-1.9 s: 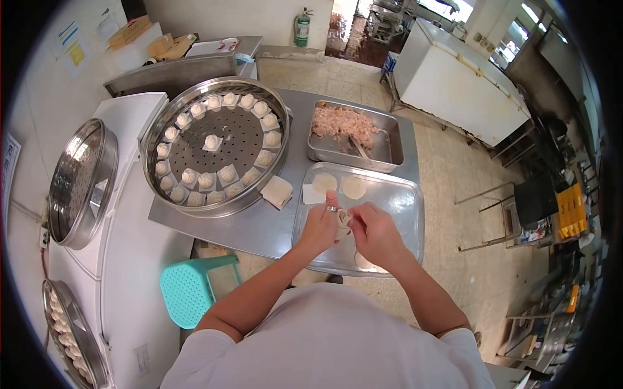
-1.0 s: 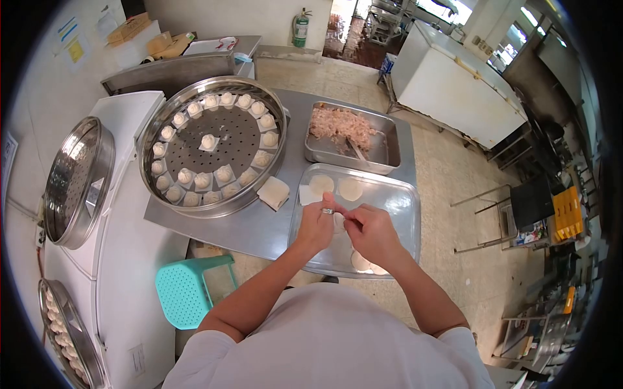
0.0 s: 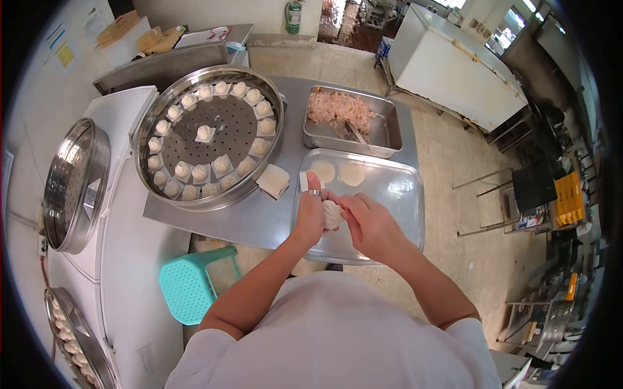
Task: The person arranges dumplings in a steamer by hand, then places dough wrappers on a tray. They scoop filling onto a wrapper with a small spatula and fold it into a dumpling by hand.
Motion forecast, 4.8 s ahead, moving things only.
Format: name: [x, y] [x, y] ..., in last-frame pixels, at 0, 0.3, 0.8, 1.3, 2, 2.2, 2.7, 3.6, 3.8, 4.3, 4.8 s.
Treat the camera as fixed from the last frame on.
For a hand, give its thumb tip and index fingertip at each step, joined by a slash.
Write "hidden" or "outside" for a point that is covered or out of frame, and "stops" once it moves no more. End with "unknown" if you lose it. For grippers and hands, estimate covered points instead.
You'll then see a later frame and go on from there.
pleated dumpling: [331, 214] [332, 216] [337, 228] [340, 232] [345, 231] [343, 229] [345, 227] [396, 245] [392, 244] [381, 198] [361, 188]
left hand: [305, 172]/[337, 206] [307, 174]/[338, 207] [317, 185]/[342, 218] [320, 193]/[345, 222] [324, 194]/[348, 220] [323, 193]/[348, 220] [326, 187]/[357, 215] [379, 201]/[402, 220] [375, 204]/[394, 222] [356, 186]/[375, 204] [343, 196]/[340, 195]
right hand: [345, 213]/[347, 210] [350, 217]/[348, 213] [351, 231]/[348, 228] [354, 232]/[350, 228] [353, 229]/[357, 223] [355, 227]/[359, 224] [368, 232]/[373, 214] [398, 255]/[405, 234] [394, 251]/[399, 232] [382, 198]/[374, 188] [364, 180]/[354, 180]

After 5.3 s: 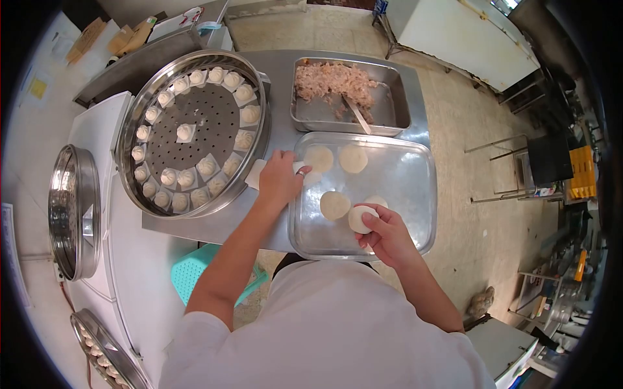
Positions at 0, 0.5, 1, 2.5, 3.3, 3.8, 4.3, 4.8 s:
pleated dumpling: [362, 219] [379, 227] [385, 227] [409, 197] [403, 218] [401, 220] [379, 208] [380, 202]
white paper square: hidden hidden hidden hidden hidden hidden [308, 175] [332, 175]
round dough wrapper: [352, 159] [352, 159] [356, 159] [352, 195] stops
left hand: [305, 170]/[292, 156] [296, 166]/[290, 161] [355, 160]/[343, 148] [353, 174]/[353, 163] [303, 167]/[297, 159] [294, 157]/[289, 155] [295, 165]/[297, 161] [325, 168]/[325, 168]
right hand: [366, 213]/[354, 208] [382, 222]/[371, 217] [389, 221]/[379, 215] [408, 196]/[409, 186] [402, 220]/[402, 208] [398, 220]/[399, 210] [377, 207]/[378, 195] [379, 202]/[379, 190]

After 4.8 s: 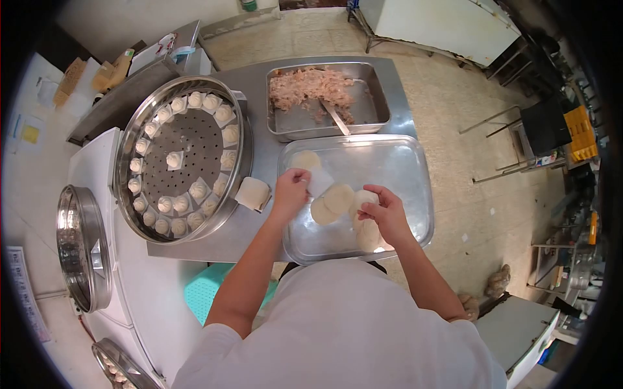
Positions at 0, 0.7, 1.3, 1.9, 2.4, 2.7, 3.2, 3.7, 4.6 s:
pleated dumpling: [366, 202] [348, 169] [335, 171] [333, 170] [333, 169] [310, 196] [244, 217] [140, 194] [140, 199]
white paper square: [317, 182] [338, 174] [328, 177] [324, 174] [323, 172] [297, 204] [241, 222] [141, 200] [139, 204]
left hand: [309, 176]/[309, 176] [329, 174]/[328, 167] [320, 180]/[322, 164] [304, 194]/[305, 174] [281, 210]/[282, 199] [268, 194]/[301, 192] [221, 213]/[249, 203] [123, 195]/[137, 187] [118, 219]/[120, 215]
right hand: [364, 203]/[364, 190] [345, 174]/[348, 160] [339, 179]/[335, 164] [337, 179]/[336, 159] [331, 177]/[329, 159] [310, 206]/[308, 182] [252, 224]/[237, 212] [144, 196]/[136, 191] [145, 199]/[140, 190]

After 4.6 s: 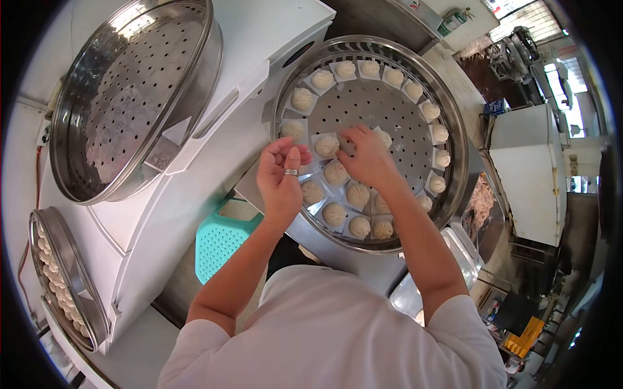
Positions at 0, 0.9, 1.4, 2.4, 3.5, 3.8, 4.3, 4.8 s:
left hand: [293, 150]/[290, 140] [291, 151]/[290, 140] [291, 149]/[292, 138] [308, 151]/[304, 138] [417, 265]/[416, 259] [427, 289]/[426, 284] [425, 308]/[432, 296] [434, 304]/[434, 293]
right hand: [341, 158]/[339, 138] [339, 166]/[342, 143] [342, 159]/[340, 136] [357, 202]/[361, 189] [424, 296]/[422, 304] [456, 327]/[456, 330] [450, 293]/[453, 286] [455, 302]/[455, 298]

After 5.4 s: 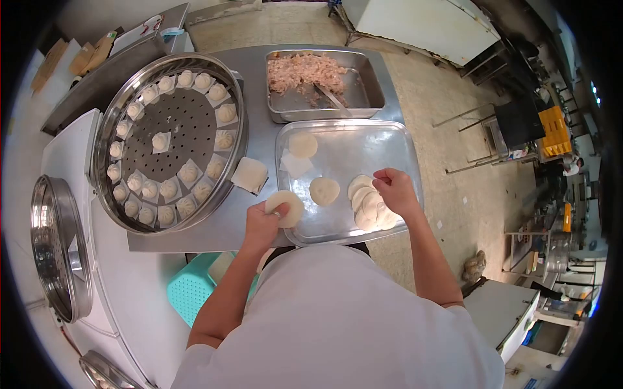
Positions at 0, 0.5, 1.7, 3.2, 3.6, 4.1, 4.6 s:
round dough wrapper: [284, 208] [299, 200] [317, 192] [301, 197] [304, 193] [306, 187] [309, 175]
small metal spatula: [333, 99] [333, 99] [333, 99] [294, 90] [300, 97] [325, 88] [305, 99]
left hand: [288, 204]/[290, 202] [304, 199]/[295, 183] [312, 178]/[312, 180] [289, 182]/[300, 183] [298, 178]/[305, 178] [303, 171]/[311, 173] [304, 157]/[313, 160]
right hand: [375, 181]/[374, 176] [308, 152]/[308, 136] [329, 185]/[330, 189] [312, 90]/[310, 87] [331, 94]/[320, 91] [342, 89]/[327, 81] [338, 93]/[324, 90]

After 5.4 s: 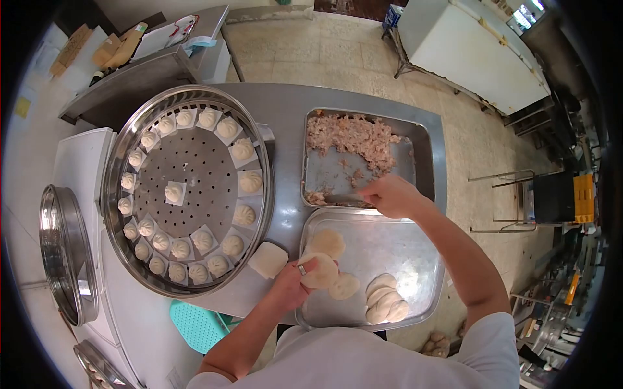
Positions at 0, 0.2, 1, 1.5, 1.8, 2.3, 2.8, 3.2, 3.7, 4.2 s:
round dough wrapper: [318, 270] [313, 255] [318, 225] [318, 249] [304, 248] [303, 254] [308, 245] [312, 223] [303, 241] [299, 288]
small metal spatula: [345, 199] [348, 200] [360, 247] [355, 278] [384, 237] [351, 188] [350, 196] [350, 225] [373, 264] [397, 202]
left hand: [314, 258]/[328, 257] [302, 242]/[319, 241] [291, 210]/[318, 205] [287, 228]/[321, 229] [295, 237]/[309, 231] [304, 247]/[308, 241] [303, 239]/[315, 234] [286, 208]/[315, 205] [293, 229]/[310, 224] [298, 285]/[309, 274]
right hand: [374, 199]/[363, 195] [373, 200]/[363, 195] [392, 255]/[379, 244] [398, 275]/[380, 267] [419, 246]/[402, 232] [381, 197]/[370, 190] [373, 196]/[362, 190] [383, 237]/[366, 225] [404, 277]/[391, 261] [408, 209]/[409, 204]

